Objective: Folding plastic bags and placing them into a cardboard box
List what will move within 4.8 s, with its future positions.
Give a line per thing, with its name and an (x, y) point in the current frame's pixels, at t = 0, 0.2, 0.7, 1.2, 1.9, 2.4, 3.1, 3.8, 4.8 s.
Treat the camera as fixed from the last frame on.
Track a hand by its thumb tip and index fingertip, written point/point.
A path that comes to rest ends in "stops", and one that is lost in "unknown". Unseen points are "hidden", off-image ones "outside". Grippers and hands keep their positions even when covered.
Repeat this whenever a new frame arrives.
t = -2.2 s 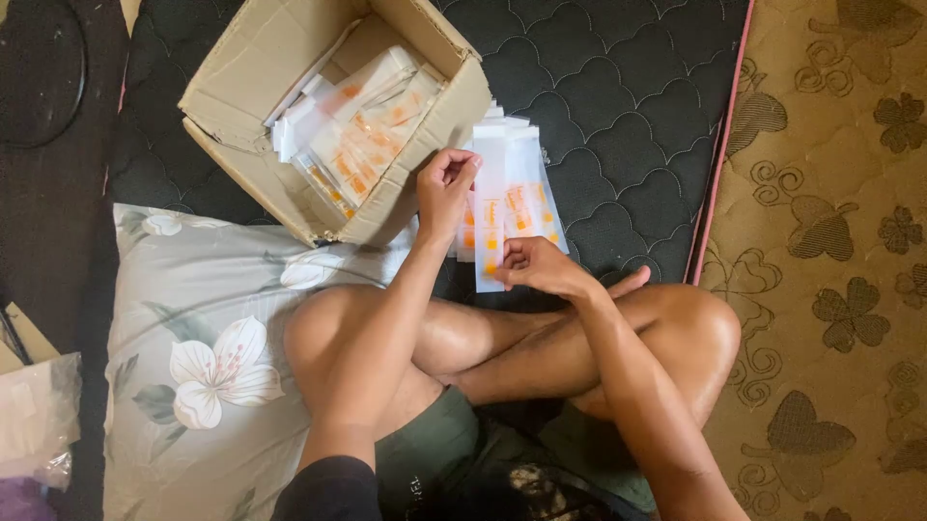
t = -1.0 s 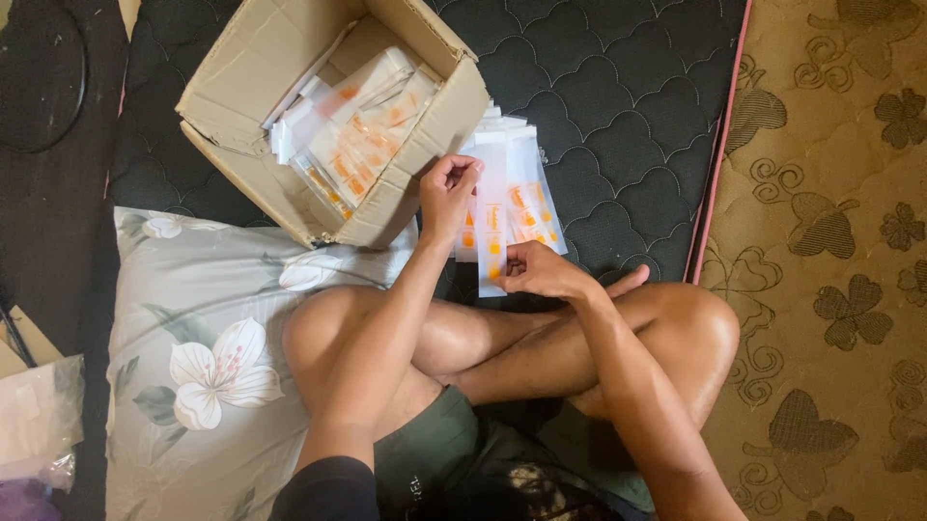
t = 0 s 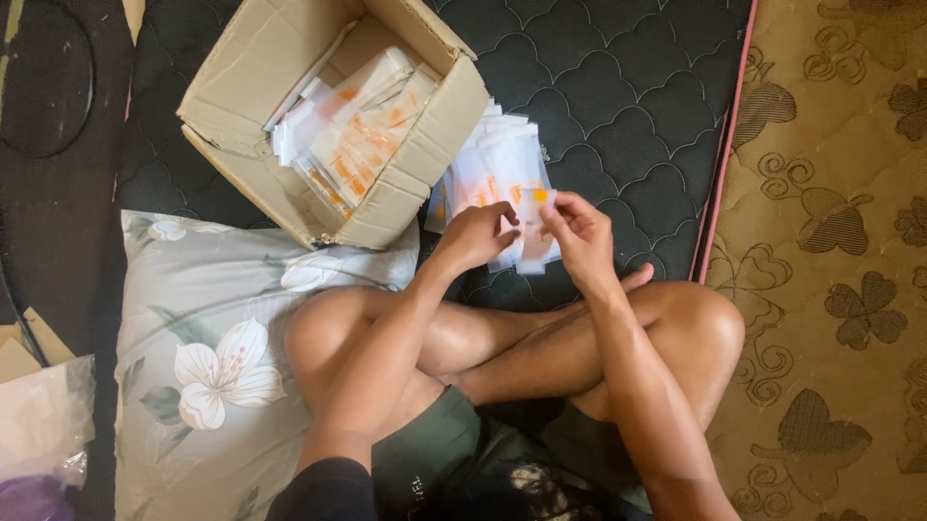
narrow clear plastic bag with orange print: (533, 224) (533, 236) (500, 243) (490, 244) (491, 245) (492, 234) (582, 236) (581, 246) (518, 227)
left hand: (513, 233)/(513, 226) (503, 204)/(516, 193) (487, 175)/(487, 181) (481, 173)/(481, 177) (482, 176)/(483, 178) (466, 160)/(465, 157) (494, 238)/(483, 236) (494, 248)/(496, 251) (436, 224)/(437, 222)
right hand: (543, 209)/(540, 199) (552, 196)/(527, 192) (511, 234)/(496, 236) (497, 284)/(491, 294) (499, 286)/(492, 295) (511, 273)/(507, 274) (560, 254)/(543, 232) (552, 242)/(550, 243) (574, 224)/(571, 224)

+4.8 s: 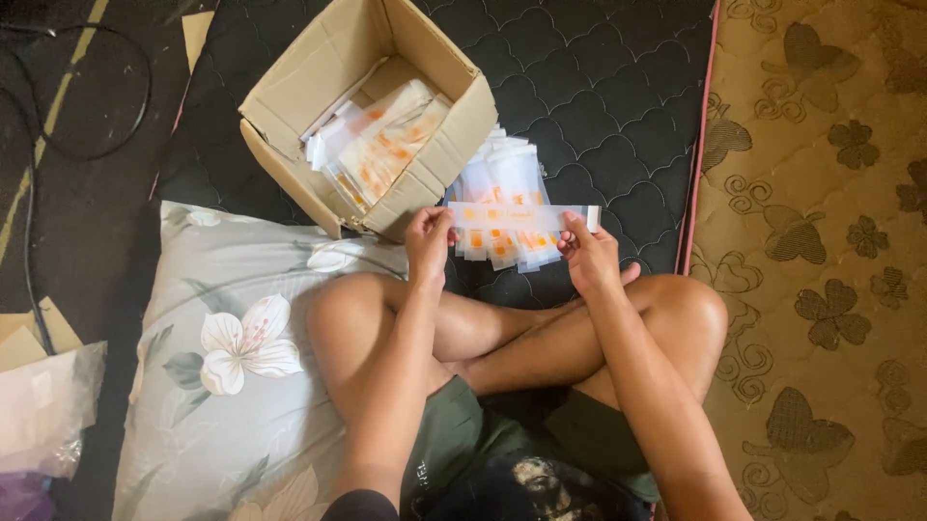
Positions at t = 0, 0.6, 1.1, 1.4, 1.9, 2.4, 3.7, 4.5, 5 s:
narrow clear plastic bag with orange print: (521, 217) (519, 215) (530, 216) (553, 231) (532, 244) (506, 246) (491, 232) (489, 217) (526, 187)
left hand: (450, 214)/(451, 213) (446, 213)/(447, 212) (455, 228)/(457, 226) (502, 279)/(504, 269) (524, 223)/(520, 227) (488, 198)/(488, 202) (481, 181)/(484, 184) (469, 175)/(471, 178) (478, 194)/(472, 196)
right hand: (569, 214)/(566, 217) (567, 212)/(564, 214) (573, 209)/(576, 210) (567, 209)/(571, 207) (527, 228)/(532, 223) (503, 255)/(510, 251) (482, 298)/(486, 299) (499, 285)/(506, 286) (592, 196)/(596, 197)

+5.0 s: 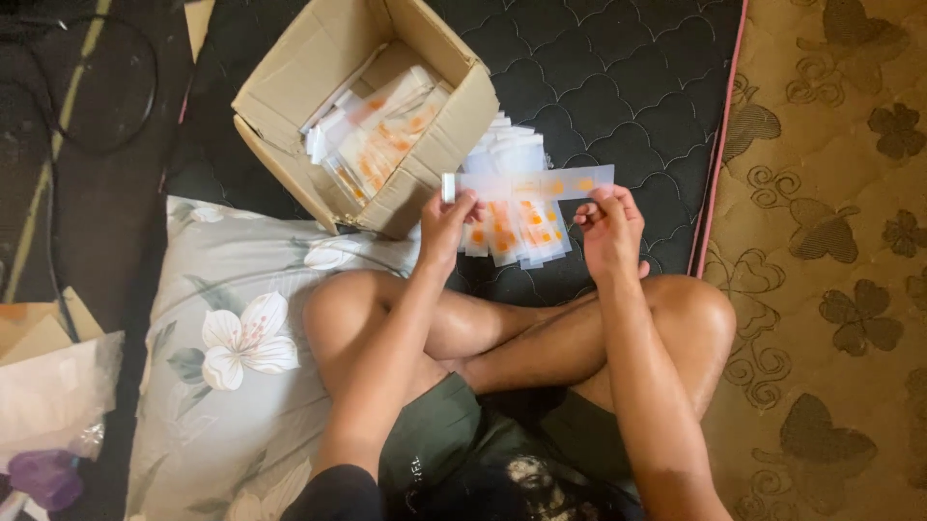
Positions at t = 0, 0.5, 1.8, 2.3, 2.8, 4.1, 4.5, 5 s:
narrow clear plastic bag with orange print: (529, 184) (589, 230) (504, 205) (505, 206) (500, 206) (518, 256) (516, 252) (499, 227)
left hand: (478, 192)/(472, 193) (535, 231)/(530, 228) (447, 203)/(447, 208) (448, 206)/(446, 207) (444, 205)/(442, 208) (504, 234)/(504, 236) (490, 192)/(489, 192) (487, 160)/(486, 168)
right hand: (599, 193)/(603, 194) (538, 218)/(535, 233) (571, 210)/(572, 209) (573, 210)/(574, 211) (569, 210)/(570, 211) (517, 236)/(516, 222) (510, 243)/(514, 247) (493, 266)/(502, 268)

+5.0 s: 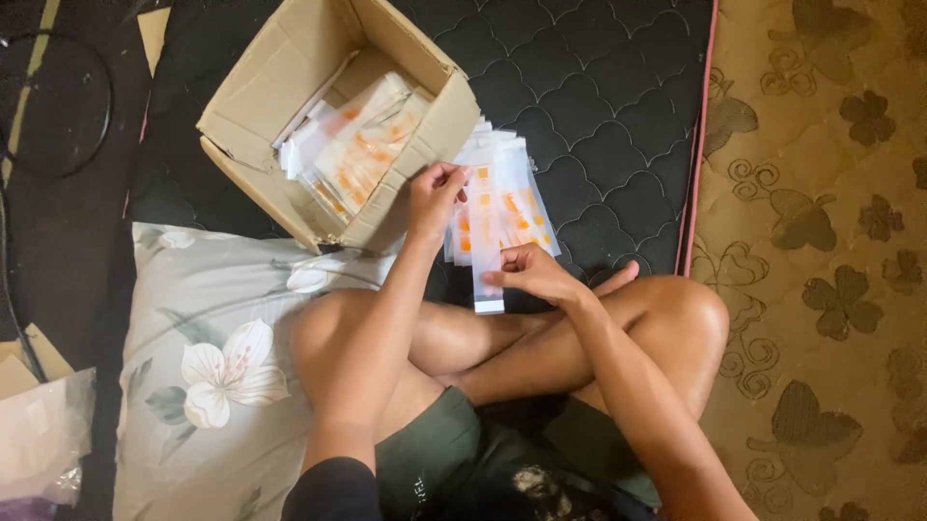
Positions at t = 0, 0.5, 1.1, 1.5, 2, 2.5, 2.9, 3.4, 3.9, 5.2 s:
narrow clear plastic bag with orange print: (485, 236) (483, 234) (482, 232) (498, 225) (520, 232) (505, 222) (489, 218) (481, 222) (484, 222) (481, 211)
left hand: (468, 168)/(467, 176) (467, 166)/(466, 175) (463, 167)/(464, 172) (474, 185)/(473, 188) (495, 239)/(488, 239) (497, 197)/(497, 199) (478, 178)/(479, 182) (473, 177)/(473, 178) (477, 178)/(477, 180) (486, 197)/(457, 170)
right hand: (481, 277)/(491, 278) (477, 277)/(483, 277) (475, 278)/(481, 276) (501, 238)/(505, 234) (525, 213)/(527, 215) (540, 199)/(502, 212) (530, 205)/(494, 228) (495, 269)/(482, 285) (497, 273)/(484, 289) (498, 261)/(490, 243)

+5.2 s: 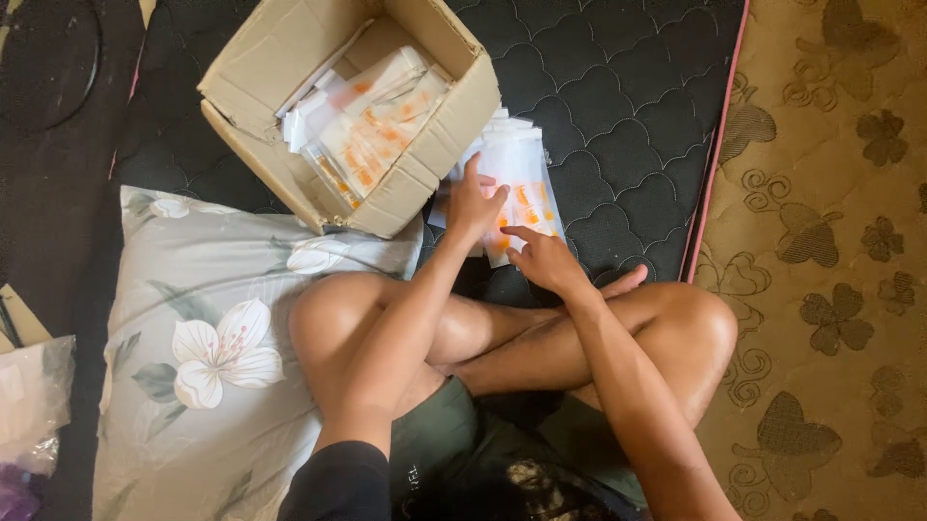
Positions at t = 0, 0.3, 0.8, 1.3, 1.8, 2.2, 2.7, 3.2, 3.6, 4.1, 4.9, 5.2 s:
narrow clear plastic bag with orange print: (495, 200) (475, 202) stops
narrow clear plastic bag with orange print: hidden hidden hidden (349, 108) (367, 103) (346, 34) (497, 235) (503, 276) (497, 259) (514, 250) stops
left hand: (503, 186)/(475, 155) (490, 162)/(494, 158) (352, 135)/(332, 119) (373, 163)/(365, 152) (374, 168)/(363, 153) (368, 148)/(348, 137) (451, 238)/(442, 240) (481, 262)/(476, 263) (447, 240)/(445, 244) stops
right hand: (511, 253)/(503, 233) (512, 252)/(503, 230) (419, 182)/(413, 164) (376, 107)/(379, 98) (374, 110)/(376, 107) (367, 50)/(345, 48) (482, 239)/(490, 246) (487, 275)/(491, 271) (534, 276)/(537, 277) (584, 257)/(583, 253) (583, 251)/(585, 248) (578, 252)/(582, 248)

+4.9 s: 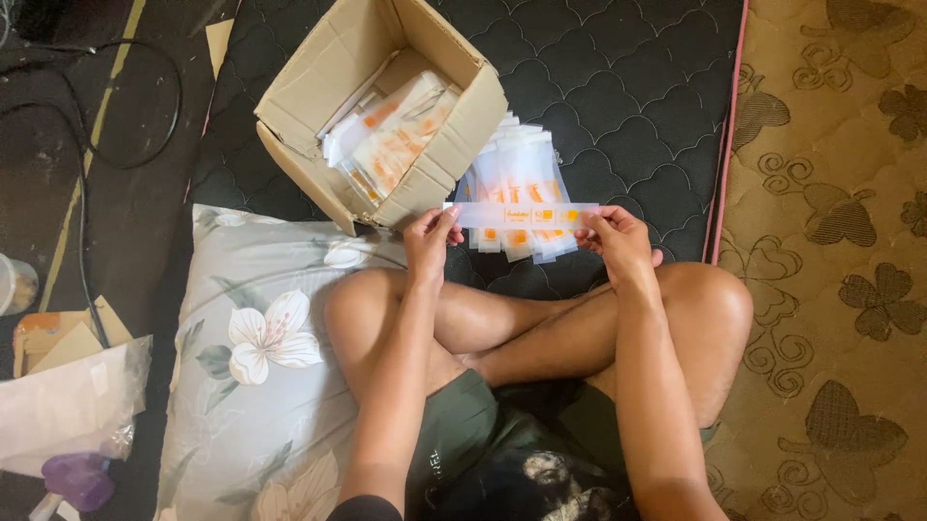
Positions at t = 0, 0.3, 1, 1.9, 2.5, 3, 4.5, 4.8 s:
narrow clear plastic bag with orange print: (521, 216) (521, 217) (520, 217) (541, 233) (521, 237) (505, 246) (511, 183) (584, 216)
left hand: (456, 208)/(457, 215) (454, 208)/(455, 214) (454, 209)/(455, 214) (522, 232)/(521, 223) (501, 173)/(505, 173) (487, 179)/(491, 181) (441, 172)/(440, 167) (513, 215)/(511, 219)
right hand: (589, 216)/(591, 214) (585, 219)/(590, 214) (585, 220)/(588, 216) (546, 217)/(549, 208) (517, 249)/(521, 227) (502, 286)/(496, 272) (557, 210)/(564, 208) (555, 212)/(556, 196)

